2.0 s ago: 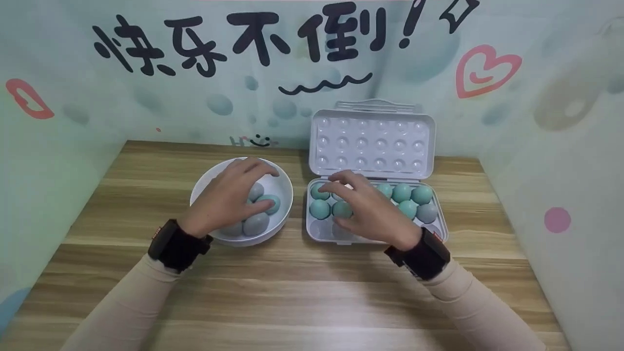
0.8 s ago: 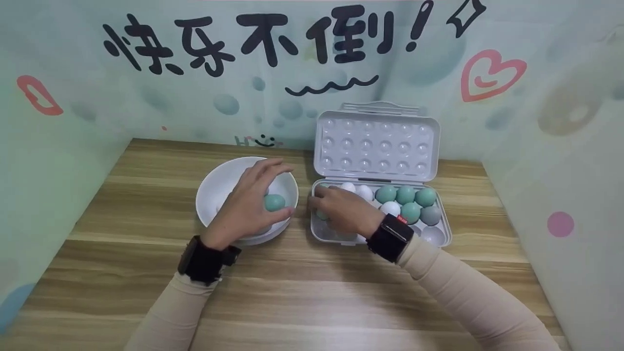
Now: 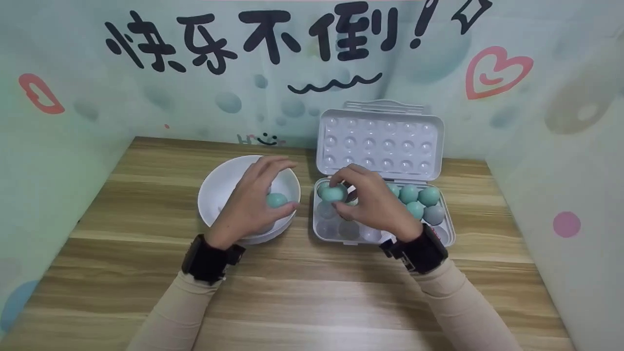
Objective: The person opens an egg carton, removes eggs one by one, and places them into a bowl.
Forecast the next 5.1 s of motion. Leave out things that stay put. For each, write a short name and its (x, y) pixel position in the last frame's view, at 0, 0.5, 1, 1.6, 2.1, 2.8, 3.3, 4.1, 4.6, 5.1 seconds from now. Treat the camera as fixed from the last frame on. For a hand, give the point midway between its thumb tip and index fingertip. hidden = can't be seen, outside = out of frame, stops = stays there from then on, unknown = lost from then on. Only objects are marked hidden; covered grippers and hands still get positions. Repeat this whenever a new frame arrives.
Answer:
teal egg: (333, 194) (336, 190) (325, 198) (319, 208) (303, 202) (273, 204) (274, 209) (277, 216) stops
left hand: (297, 178) (307, 182) (317, 191) (320, 201) (306, 193) (276, 197) (277, 202) (276, 209) (282, 198) (293, 195)
right hand: (332, 188) (336, 182) (327, 188) (322, 196) (328, 187) (340, 176) (343, 175) (339, 181) (337, 188) (340, 195)

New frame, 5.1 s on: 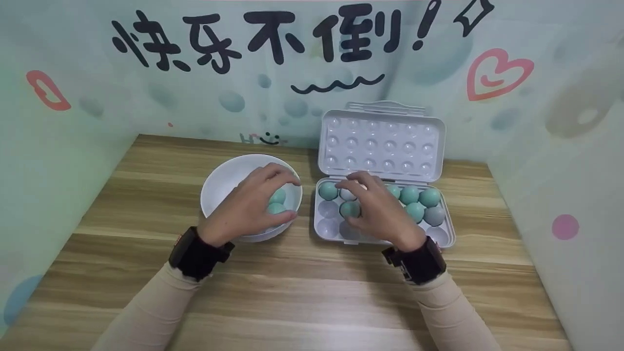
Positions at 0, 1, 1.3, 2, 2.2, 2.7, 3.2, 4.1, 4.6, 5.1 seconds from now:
teal egg: (349, 210) (347, 211) (348, 211) (345, 203) (340, 196) (335, 191) (331, 199) (302, 185) (252, 189) (226, 202)
left hand: (296, 193) (307, 194) (306, 196) (308, 190) (310, 187) (322, 187) (330, 193) (304, 180) (254, 184) (229, 197)
right hand: (342, 194) (340, 209) (340, 210) (341, 196) (339, 189) (336, 182) (333, 187) (340, 179) (359, 179) (361, 182)

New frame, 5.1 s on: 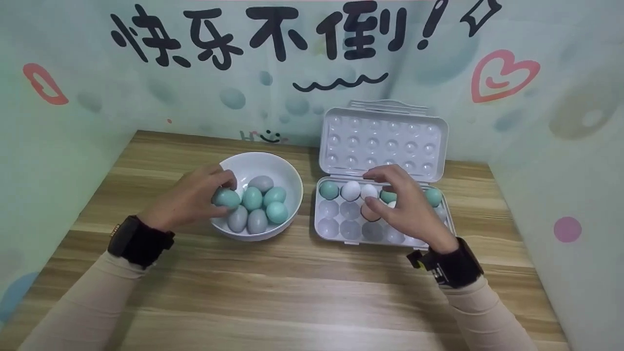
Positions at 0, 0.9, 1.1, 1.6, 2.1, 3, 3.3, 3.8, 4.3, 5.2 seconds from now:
pink egg: (370, 212) (370, 212) (370, 212) (370, 212) (370, 212) (369, 210) (369, 210) (369, 192) (346, 187) (336, 195)
left hand: (229, 195) (228, 205) (229, 206) (244, 197) (290, 193) (321, 199) (321, 198) (326, 191) (329, 186) (337, 190)
right hand: (363, 181) (364, 184) (364, 184) (365, 189) (361, 201) (365, 210) (365, 205) (362, 187) (342, 179) (334, 186)

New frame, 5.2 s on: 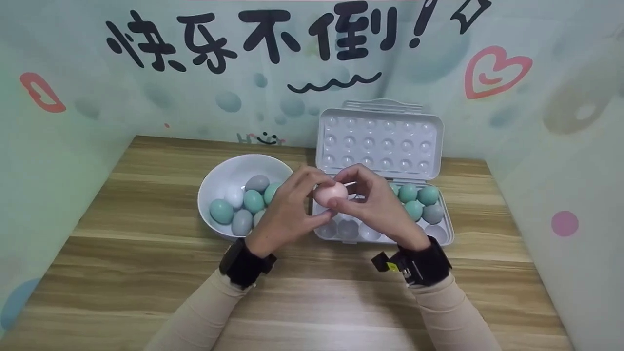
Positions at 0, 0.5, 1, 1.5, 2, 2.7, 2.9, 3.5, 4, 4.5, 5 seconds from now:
pink egg: (331, 194) (326, 194) (282, 180) (248, 179) (238, 179) stops
left hand: (332, 190) (327, 188) (285, 175) (251, 174) (241, 172) (240, 170) (242, 168) (280, 166) (305, 177) (319, 190) (321, 194)
right hand: (329, 185) (330, 185) (350, 170) (352, 170) (351, 171) (353, 172) (357, 171) (374, 176) (382, 196) (383, 206) (380, 210)

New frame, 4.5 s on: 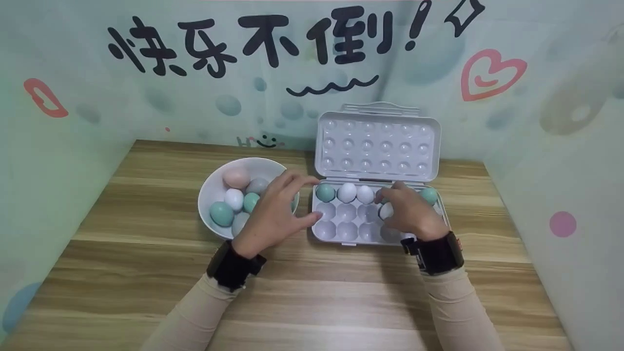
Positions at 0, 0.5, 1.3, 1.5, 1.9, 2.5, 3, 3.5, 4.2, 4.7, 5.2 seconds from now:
white egg: (386, 211) (384, 212) (378, 195) (364, 194) (344, 196) (331, 205) (328, 207) (281, 192) (235, 202) stops
left hand: (318, 191) (319, 195) (320, 192) (322, 192) (326, 196) (330, 200) (328, 201) (283, 187) (236, 196) (236, 197) (242, 193)
right hand: (382, 207) (379, 211) (373, 189) (361, 187) (344, 189) (332, 196) (331, 197) (356, 182) (402, 183) (416, 186) (413, 199)

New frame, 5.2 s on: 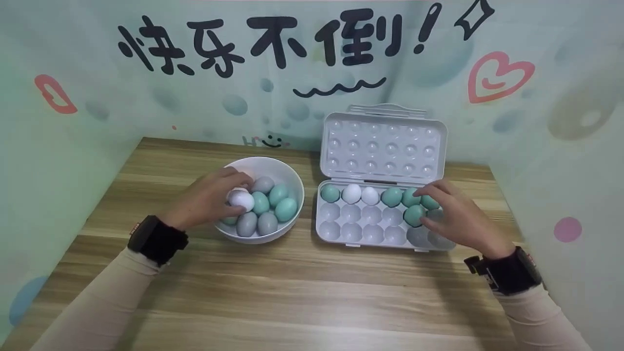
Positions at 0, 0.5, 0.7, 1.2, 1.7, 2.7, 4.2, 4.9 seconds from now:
teal egg: (413, 215) (413, 215) (414, 217) (413, 218) (412, 216) (359, 194) (313, 193) (264, 203)
left hand: (247, 193) (275, 187) (288, 192) (312, 197) (317, 197) (336, 191) (316, 187) (266, 198)
right hand: (418, 201) (413, 206) (410, 209) (407, 216) (408, 217) (358, 186) (359, 183) (381, 172)

